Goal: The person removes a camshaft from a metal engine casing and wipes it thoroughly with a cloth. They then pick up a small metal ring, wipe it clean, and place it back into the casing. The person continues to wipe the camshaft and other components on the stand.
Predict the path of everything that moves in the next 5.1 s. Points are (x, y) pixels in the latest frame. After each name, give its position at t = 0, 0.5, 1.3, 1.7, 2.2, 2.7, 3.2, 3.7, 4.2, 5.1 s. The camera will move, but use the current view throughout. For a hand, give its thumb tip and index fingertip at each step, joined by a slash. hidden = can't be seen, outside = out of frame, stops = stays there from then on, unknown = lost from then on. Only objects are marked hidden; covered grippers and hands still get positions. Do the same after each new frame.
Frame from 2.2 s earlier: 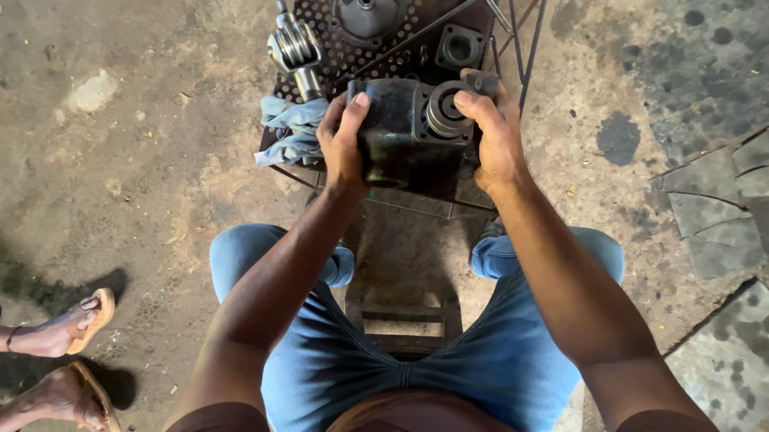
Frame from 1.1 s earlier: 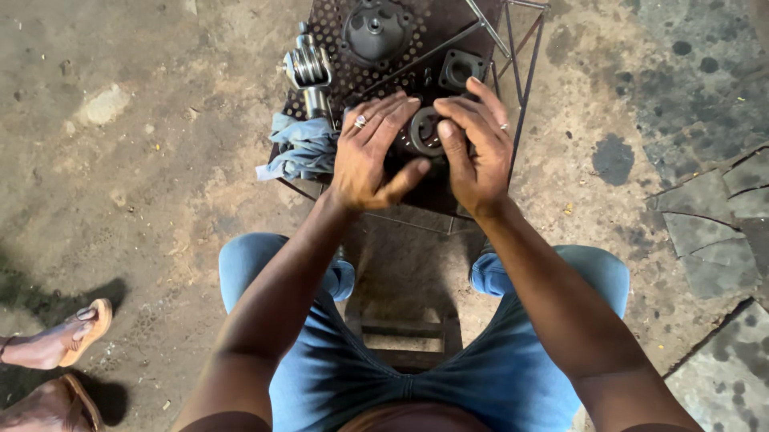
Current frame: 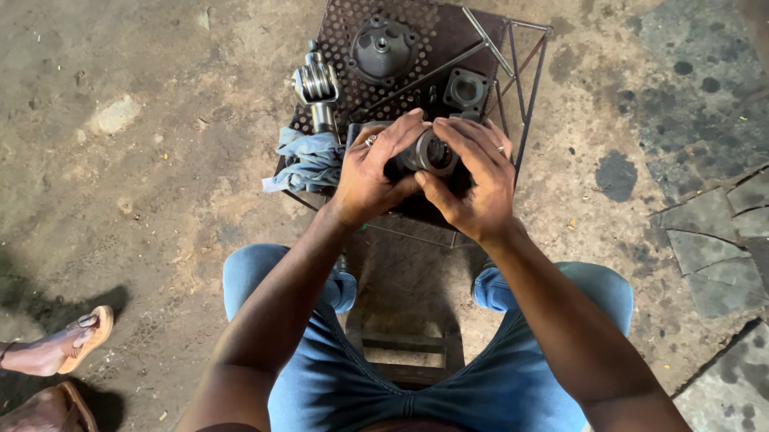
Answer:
small metal bearing ring: (436, 151) (435, 145) (520, 137) (446, 146) (447, 144) (449, 145) (446, 146) (460, 144) (476, 68) (467, 85)
left hand: (428, 182)/(425, 125) (441, 164)/(420, 118) (429, 166)/(424, 132) (397, 169)/(394, 129) (515, 422)/(510, 377) (477, 386)/(502, 376) (501, 402)/(506, 382) (426, 176)/(393, 111) (433, 195)/(405, 129) (431, 204)/(409, 129)
right hand: (420, 173)/(438, 127) (441, 169)/(437, 122) (522, 131)/(517, 122) (457, 138)/(453, 120) (453, 139)/(450, 117) (456, 137)/(453, 117) (456, 139)/(448, 119) (467, 136)/(460, 114) (478, 66)/(472, 54) (459, 109)/(443, 110)

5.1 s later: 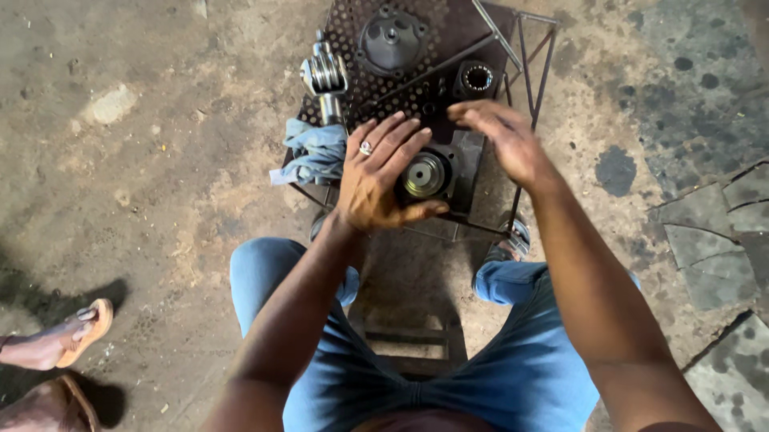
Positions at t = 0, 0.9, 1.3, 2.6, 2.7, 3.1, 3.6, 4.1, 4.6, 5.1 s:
dark metal engine casing: (421, 175) (450, 173) (453, 170) (436, 173) (436, 172) (435, 173) (434, 173) (424, 169) (427, 169) (441, 160)
ridged steel camshaft: (422, 175) (437, 159) (436, 155) (408, 175) (409, 174) (408, 175) (407, 176) (405, 171) (407, 171) (425, 148)
left hand: (446, 206)/(425, 130) (455, 188)/(445, 131) (450, 191)/(450, 136) (420, 205)/(411, 153) (419, 204)/(410, 154) (422, 204)/(408, 154) (419, 178)/(398, 152) (390, 143)/(362, 124) (427, 169)/(369, 107) (436, 152)/(444, 99)
right hand: (473, 108)/(456, 108) (467, 145)/(465, 145) (478, 157)/(470, 143) (471, 214)/(461, 144) (464, 219)/(456, 144) (462, 216)/(454, 147) (458, 213)/(453, 150) (461, 209)/(456, 147) (469, 217)/(447, 172) (464, 230)/(467, 192)

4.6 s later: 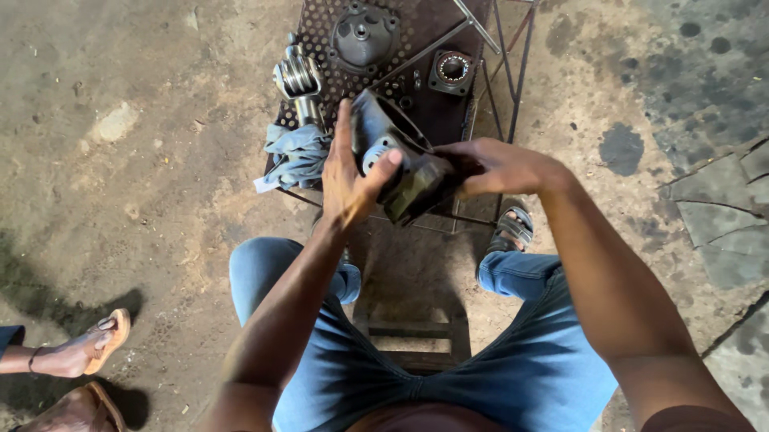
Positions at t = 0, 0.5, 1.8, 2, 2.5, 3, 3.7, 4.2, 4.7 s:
dark metal engine casing: (401, 156) (417, 144) (425, 133) (414, 139) (525, 223) stops
ridged steel camshaft: (382, 160) (395, 135) (395, 140) (393, 137) (384, 123) (392, 119) (381, 110) (556, 65) (592, 62)
light blue cloth: (294, 157) (294, 157) (294, 157) (294, 157) (294, 157) (294, 157) (294, 157) (294, 157) (352, 151)
left hand: (396, 155)/(339, 101) (405, 138)/(413, 85) (403, 160)/(397, 123) (406, 156)/(396, 122) (397, 138)/(383, 109) (400, 116)/(382, 94) (374, 94)/(353, 64) (640, 86)/(558, 52) (338, 152)/(319, 144)
right hand: (450, 201)/(428, 159) (443, 214)/(449, 176) (463, 153)/(455, 135) (457, 154)/(451, 135) (459, 146)/(454, 131) (457, 140)/(455, 124) (462, 128)/(463, 106) (511, 95)/(512, 72) (604, 28)/(607, 25)

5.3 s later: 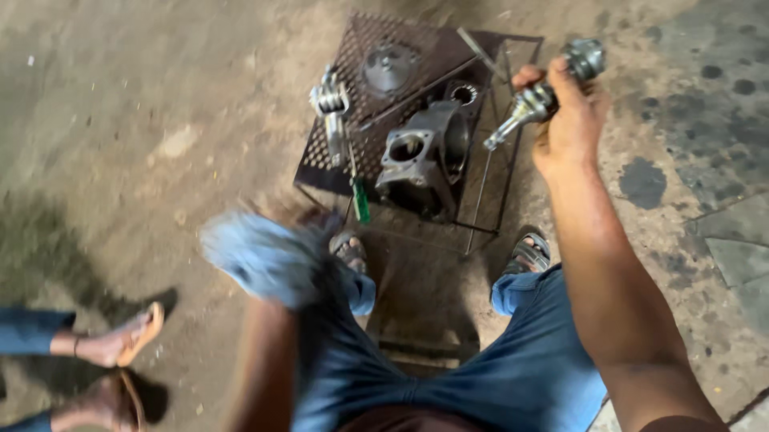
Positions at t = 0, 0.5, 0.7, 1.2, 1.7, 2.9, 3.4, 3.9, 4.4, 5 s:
ridged steel camshaft: (547, 94) (550, 93) (545, 91) (523, 101) (508, 110) (511, 148) (534, 170) (525, 175) stops
light blue cloth: (264, 258) (336, 273) (325, 264) (308, 224) (388, 201) (422, 211) (439, 226) (447, 231) (434, 215) (428, 219)
left hand: (250, 180)/(251, 178) (357, 250)/(356, 240) (357, 237)/(355, 225) (316, 210)/(324, 188) (439, 174)/(426, 128) (471, 185)/(486, 176) (491, 200)/(509, 195) (486, 198)/(514, 212) (497, 215)/(489, 186) (487, 219)/(472, 192)
right hand: (563, 56)/(555, 61) (568, 59)/(562, 65) (563, 61)/(557, 66) (543, 70)/(526, 68) (534, 75)/(514, 78) (625, 84)/(549, 65) (564, 130)/(564, 124) (561, 131)/(556, 118) (551, 128)/(554, 116) (545, 128)/(548, 119)

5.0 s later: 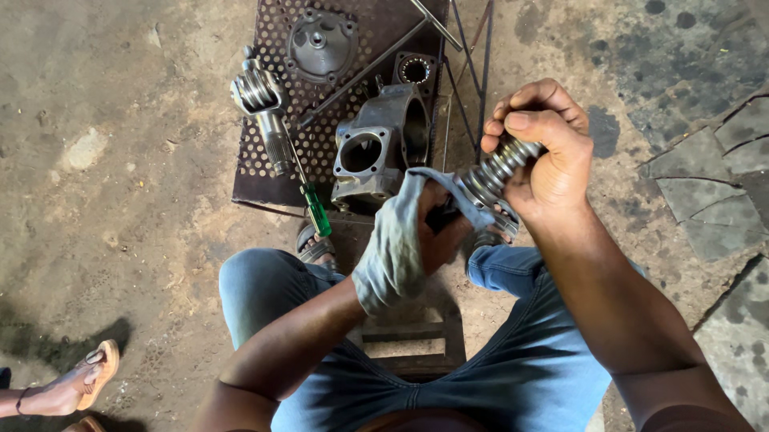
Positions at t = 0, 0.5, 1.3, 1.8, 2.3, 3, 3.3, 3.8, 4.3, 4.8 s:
ridged steel camshaft: (496, 172) (505, 179) (514, 183) (530, 170) (507, 182) (516, 184) (534, 172) (544, 162) (541, 163) (545, 169)
light blue cloth: (404, 242) (409, 252) (436, 265) (427, 249) (415, 250) (433, 263) (429, 260) (409, 253) stops
left hand: (468, 227)/(447, 194) (466, 215)/(481, 211) (463, 224)/(484, 232) (466, 240)/(497, 228) (482, 235)/(467, 207) (463, 215)/(496, 239) (455, 223)/(477, 242) (460, 246)/(469, 229) (472, 237)/(458, 209) (470, 236)/(466, 210)
right hand: (518, 117)/(521, 105) (538, 127)/(534, 118) (560, 130)/(551, 130) (596, 107)/(585, 103) (527, 120)/(536, 119) (561, 128)/(560, 124) (600, 108)/(591, 110) (603, 97)/(597, 95) (607, 101)/(604, 98) (616, 113)/(616, 116)

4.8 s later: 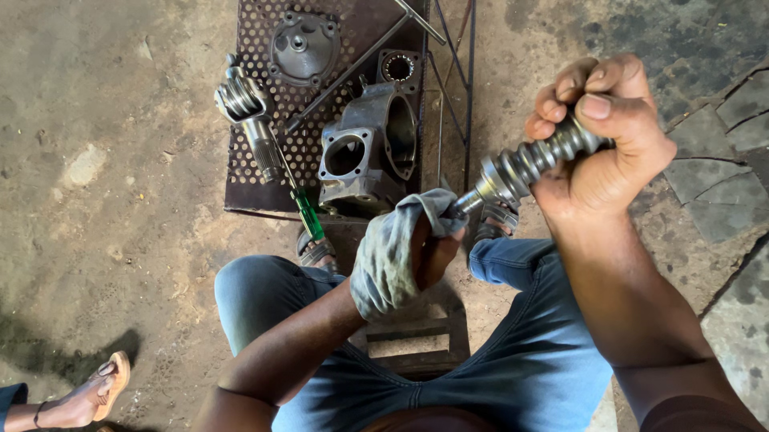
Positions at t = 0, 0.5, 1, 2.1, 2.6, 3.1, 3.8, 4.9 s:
ridged steel camshaft: (530, 162) (527, 164) (520, 177) (504, 172) (501, 178) (497, 179) (495, 179) (490, 181)
light blue cloth: (396, 252) (401, 252) (422, 266) (405, 253) (404, 246) (400, 250) (411, 251) (403, 253)
left hand: (459, 234)/(453, 208) (446, 222)/(447, 198) (454, 222)/(480, 233) (460, 261)/(463, 230) (460, 242)/(453, 206) (448, 219)/(467, 211) (443, 216)/(467, 222) (467, 229)/(468, 209)
right hand: (600, 100)/(601, 102) (578, 113)/(586, 111) (576, 112)/(569, 110) (540, 114)/(547, 111) (540, 123)/(547, 117) (533, 129)/(536, 123) (532, 124)/(524, 114) (494, 116)/(494, 115)

